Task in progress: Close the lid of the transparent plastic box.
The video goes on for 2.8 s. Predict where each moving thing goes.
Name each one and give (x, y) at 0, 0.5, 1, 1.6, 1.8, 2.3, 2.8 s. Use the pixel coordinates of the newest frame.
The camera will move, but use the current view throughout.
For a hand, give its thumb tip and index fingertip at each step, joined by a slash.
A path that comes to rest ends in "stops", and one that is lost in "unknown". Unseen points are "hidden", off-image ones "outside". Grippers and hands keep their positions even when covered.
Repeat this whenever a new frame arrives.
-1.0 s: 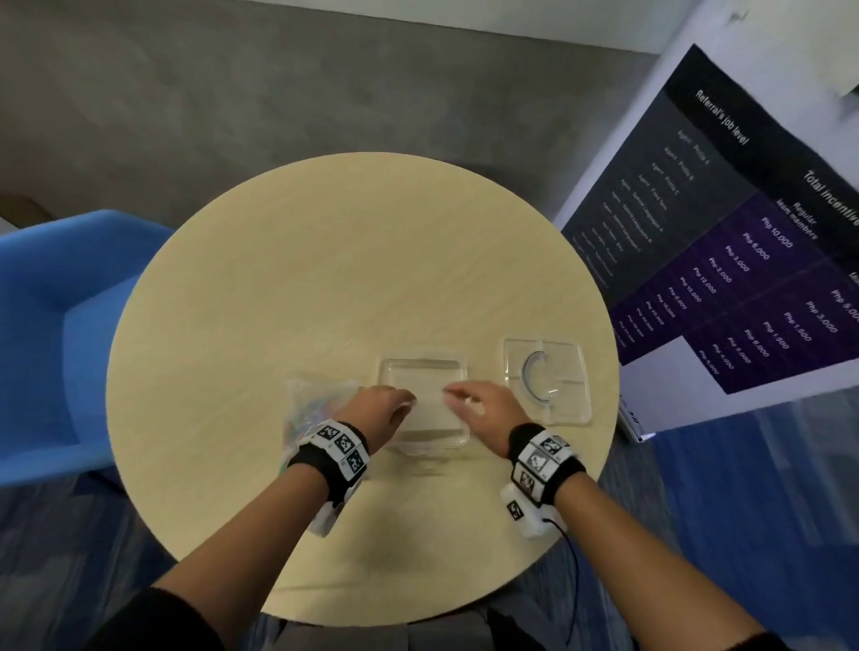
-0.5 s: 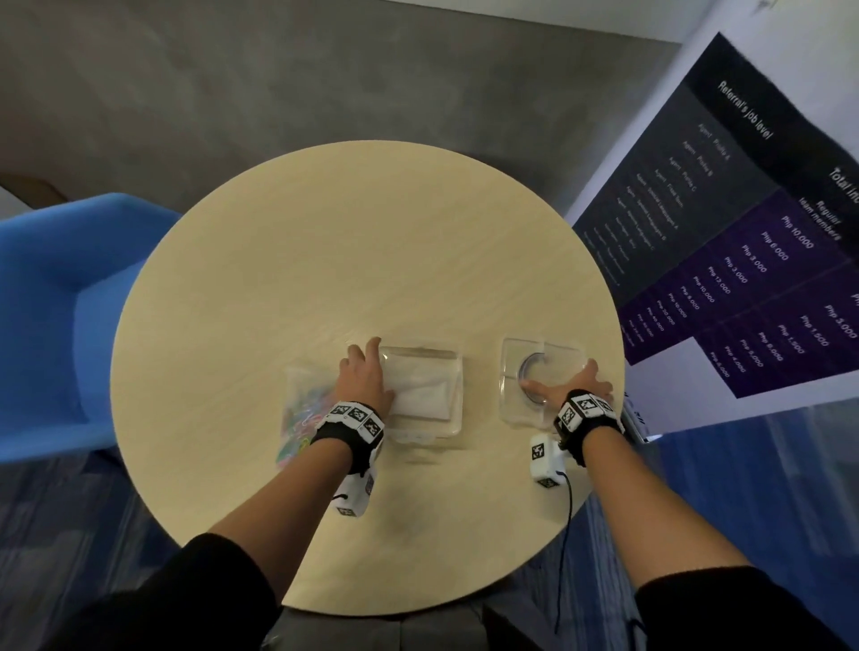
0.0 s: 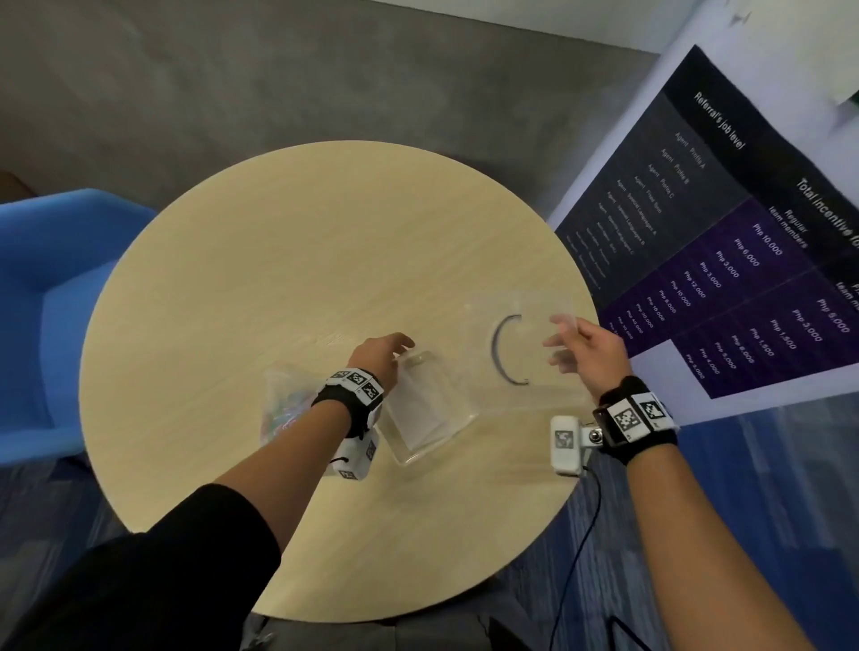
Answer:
transparent lid with gray handle: (525, 350) (410, 398) (414, 405) (411, 400) (412, 395) stops
left hand: (390, 360)/(412, 345) (379, 370)/(375, 347) (385, 408)/(357, 372) (382, 399)/(345, 368) (386, 394)/(353, 369) (389, 384)/(364, 359) (376, 383)/(371, 388)
right hand: (563, 324)/(553, 318) (406, 444)/(403, 401) (453, 370)/(456, 359) (452, 371)/(454, 371) (460, 378)/(462, 370) (459, 395)/(472, 355) (458, 393)/(462, 402)

